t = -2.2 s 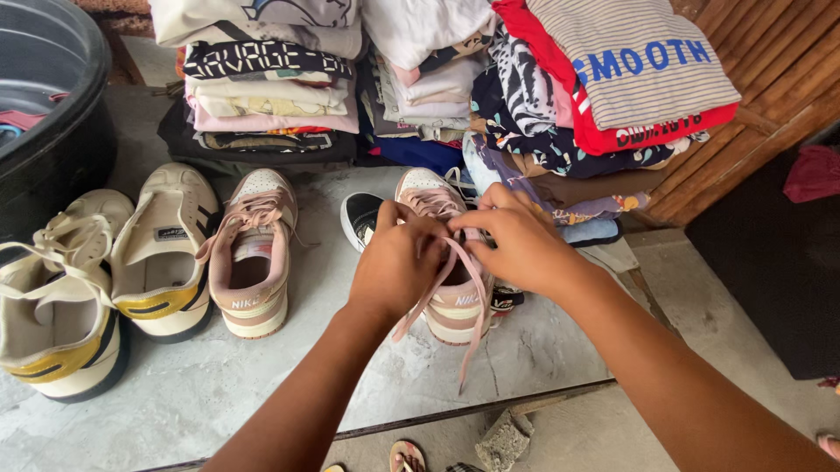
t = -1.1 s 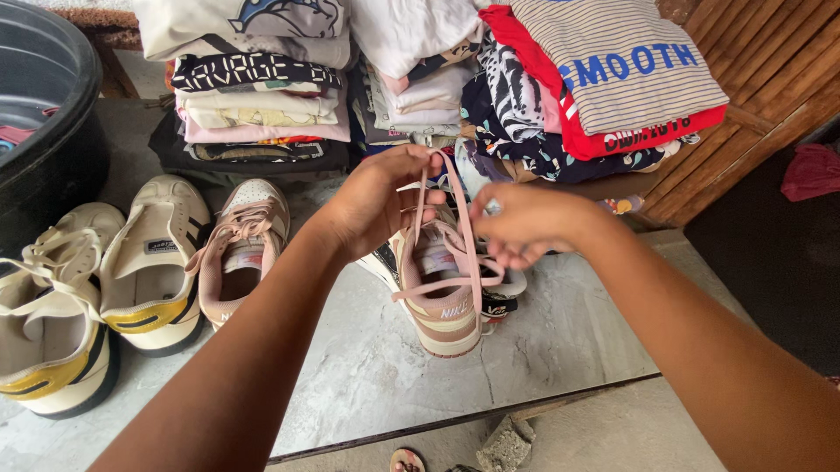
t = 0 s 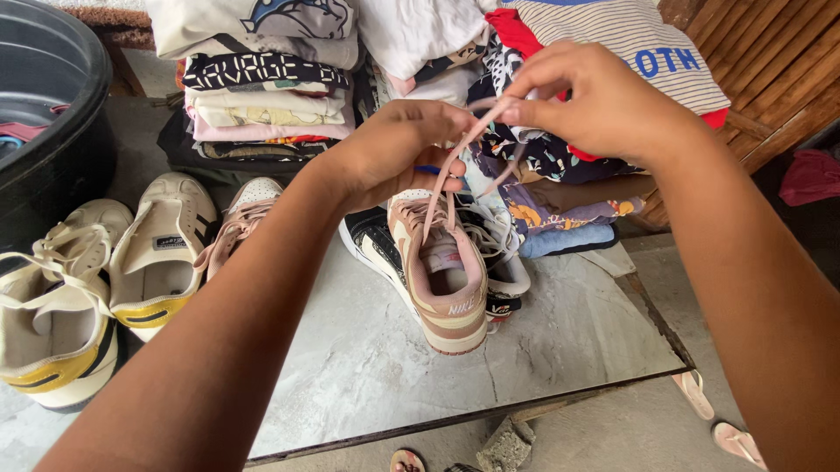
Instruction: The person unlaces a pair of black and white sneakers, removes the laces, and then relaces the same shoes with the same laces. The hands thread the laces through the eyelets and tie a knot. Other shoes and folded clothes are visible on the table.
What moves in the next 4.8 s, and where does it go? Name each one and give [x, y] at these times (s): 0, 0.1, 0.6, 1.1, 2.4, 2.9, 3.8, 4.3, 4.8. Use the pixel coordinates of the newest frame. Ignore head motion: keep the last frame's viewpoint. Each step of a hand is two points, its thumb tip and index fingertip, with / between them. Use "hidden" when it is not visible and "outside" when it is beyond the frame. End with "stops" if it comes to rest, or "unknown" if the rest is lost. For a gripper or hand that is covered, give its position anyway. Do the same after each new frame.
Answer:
left hand: [458, 132]/[474, 134] [450, 154]/[474, 136] [441, 143]/[461, 135] [361, 181]/[376, 168] [380, 231]/[380, 231] [406, 188]/[429, 181] [422, 196]/[423, 195] [424, 189]/[424, 192] [430, 195]/[432, 202]
right hand: [508, 118]/[504, 106] [511, 141]/[505, 132] [447, 203]/[445, 190] [532, 187]/[528, 182] [485, 248]/[489, 249] [462, 175]/[446, 178] [442, 185]/[437, 196] [441, 214]/[438, 220] [442, 216]/[436, 219]

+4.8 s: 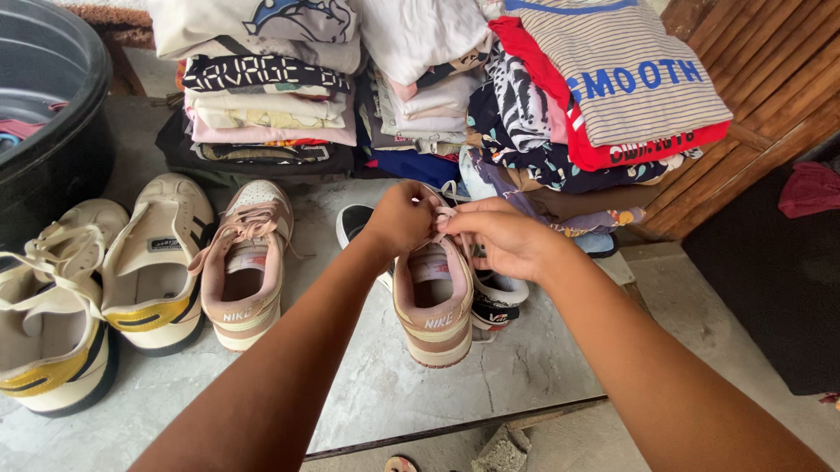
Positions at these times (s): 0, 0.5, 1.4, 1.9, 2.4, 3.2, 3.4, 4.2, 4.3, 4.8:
pink and white Nike sneaker: [432, 279] [437, 279] [432, 276] [418, 280] [406, 276] [295, 256] [307, 253] [331, 252] [329, 250] [321, 252]
pink and white Nike sneaker: [245, 262] [245, 262] [245, 262] [245, 262] [241, 256] [228, 258] [231, 241] [245, 266] stops
black and white Vans sneaker: [357, 228] [357, 228] [357, 228] [357, 228] [357, 228] [357, 228] [357, 228] [412, 293] [412, 292] [380, 236]
left hand: [433, 201]/[435, 208] [425, 194]/[429, 206] [365, 229]/[362, 232] [364, 262]/[359, 258] [272, 302]/[265, 299] [268, 298]/[257, 296] [284, 290]/[264, 270] [339, 303]/[343, 293] [346, 306]/[341, 294] [396, 260]/[359, 256]
right hand: [445, 223]/[439, 225] [446, 208]/[453, 196] [499, 199]/[490, 205] [487, 215]/[489, 216] [451, 265]/[445, 260] [345, 255]/[354, 252] [344, 256]/[354, 248] [421, 340]/[432, 323] [423, 343]/[436, 322] [393, 328]/[396, 294]

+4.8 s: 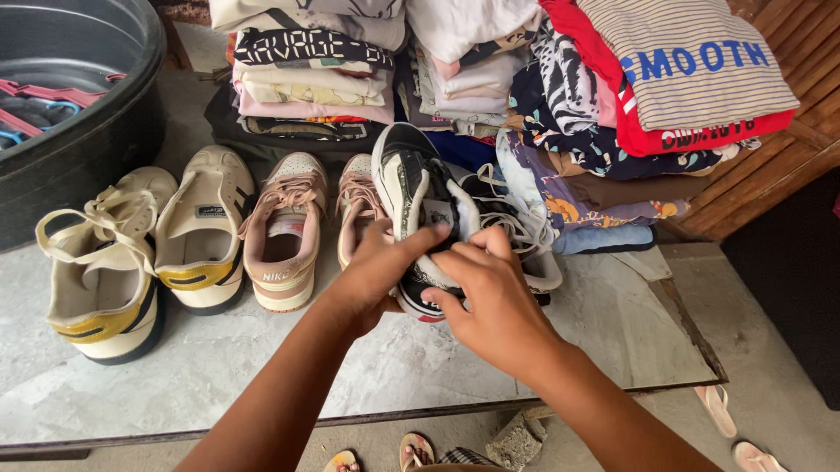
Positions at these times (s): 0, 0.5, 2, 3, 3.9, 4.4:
black and white Vans sneaker: [420, 210] [429, 241] [435, 240] [446, 267] [436, 293] [436, 293]
white shoelace: [528, 216] [522, 215] [574, 104] [616, 78] [573, 168] [552, 161]
left hand: [433, 236]/[394, 232] [421, 260]/[390, 243] [429, 260]/[399, 243] [442, 285]/[440, 266] [424, 265]/[412, 266] [498, 127]/[497, 84]
right hand: [428, 301]/[433, 268] [520, 252]/[522, 229] outside outside/[682, 16] [589, 129]/[569, 118] [562, 106]/[544, 93]

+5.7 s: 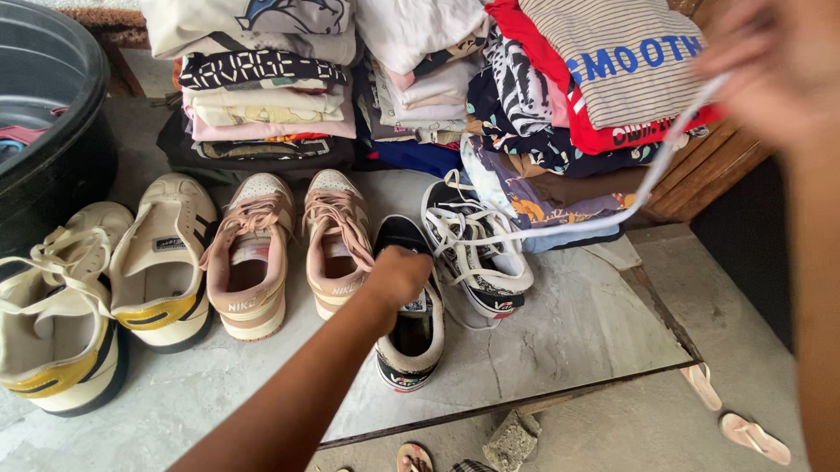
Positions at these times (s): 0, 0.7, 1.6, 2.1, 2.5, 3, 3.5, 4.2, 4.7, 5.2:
black and white Vans sneaker: [409, 312] [408, 306] [326, 243] [319, 243] [318, 261] [335, 279] [335, 278] [340, 274] [345, 271] [337, 276]
white shoelace: [630, 210] [444, 237] [406, 238] [455, 270] [425, 266] [427, 259] [418, 266] [433, 268] [436, 273] [423, 273]
left hand: [424, 260]/[422, 269] [409, 282]/[411, 264] [358, 235]/[355, 203] [358, 242]/[349, 203] [352, 239]/[351, 217] [325, 222]/[324, 216] [323, 221]/[321, 211] [323, 218]/[322, 214] [331, 230]/[330, 217] [335, 238]/[331, 219]
right hand: outside/[751, 21] [445, 247]/[440, 248] [381, 198]/[376, 201] [365, 198]/[366, 197] [356, 211]/[353, 206] [355, 208]/[352, 208] [357, 209]/[346, 210] [352, 209]/[350, 210] [357, 212]/[352, 208] [352, 224]/[353, 207]

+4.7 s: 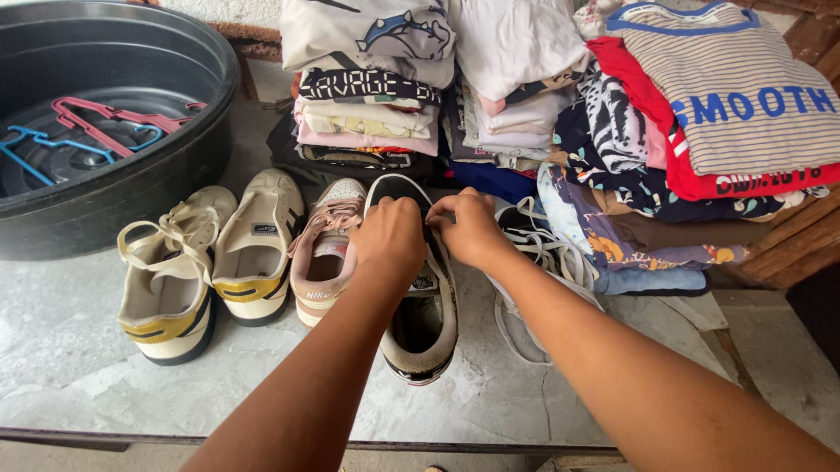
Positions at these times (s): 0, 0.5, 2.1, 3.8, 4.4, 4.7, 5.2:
white shoelace: [501, 295] [489, 293] [428, 206] [244, 240] [436, 216] [429, 222] [420, 229]
left hand: [408, 237]/[408, 225] [410, 245]/[408, 226] [382, 228]/[390, 214] [85, 140]/[83, 131] [412, 102]/[398, 88] [367, 225]/[355, 227] [402, 227]/[386, 233]
right hand: [433, 223]/[429, 220] [428, 235]/[430, 219] [429, 246]/[450, 218] [447, 247]/[467, 229] [496, 77]/[483, 78] unknown

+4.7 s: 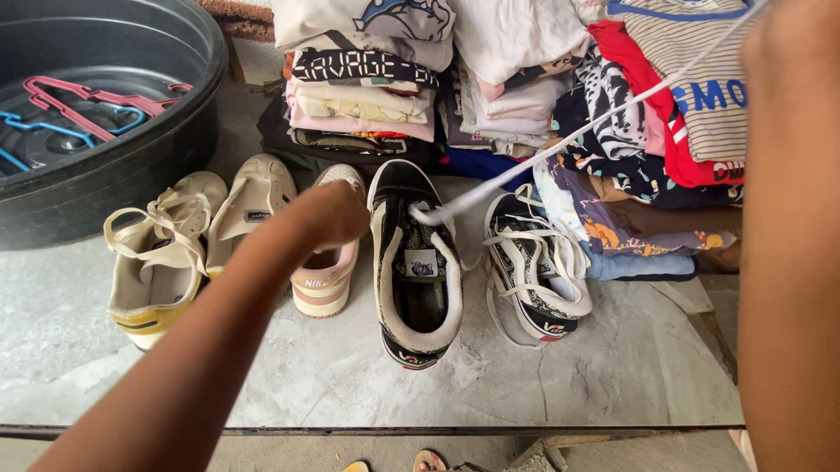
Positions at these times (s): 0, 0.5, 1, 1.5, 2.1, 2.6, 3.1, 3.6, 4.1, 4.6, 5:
black and white Vans sneaker: [415, 262] [415, 259] [414, 264] [415, 262] [415, 262] [419, 264] [408, 259] [415, 266] [426, 258] [432, 264] [417, 264]
white shoelace: [429, 202] [418, 211] [405, 210] [414, 206] [404, 205] [421, 211] [339, 203] [428, 217] [380, 163] [360, 211] [394, 193]
left hand: [363, 206]/[351, 208] [400, 208]/[382, 215] [392, 210]/[387, 222] [391, 211]/[389, 202] [391, 207]/[392, 202] [388, 198]/[384, 202] [260, 188]/[255, 183] [393, 203]/[362, 209] [298, 113]/[298, 133] [308, 218]/[288, 184] [371, 191]/[372, 189]

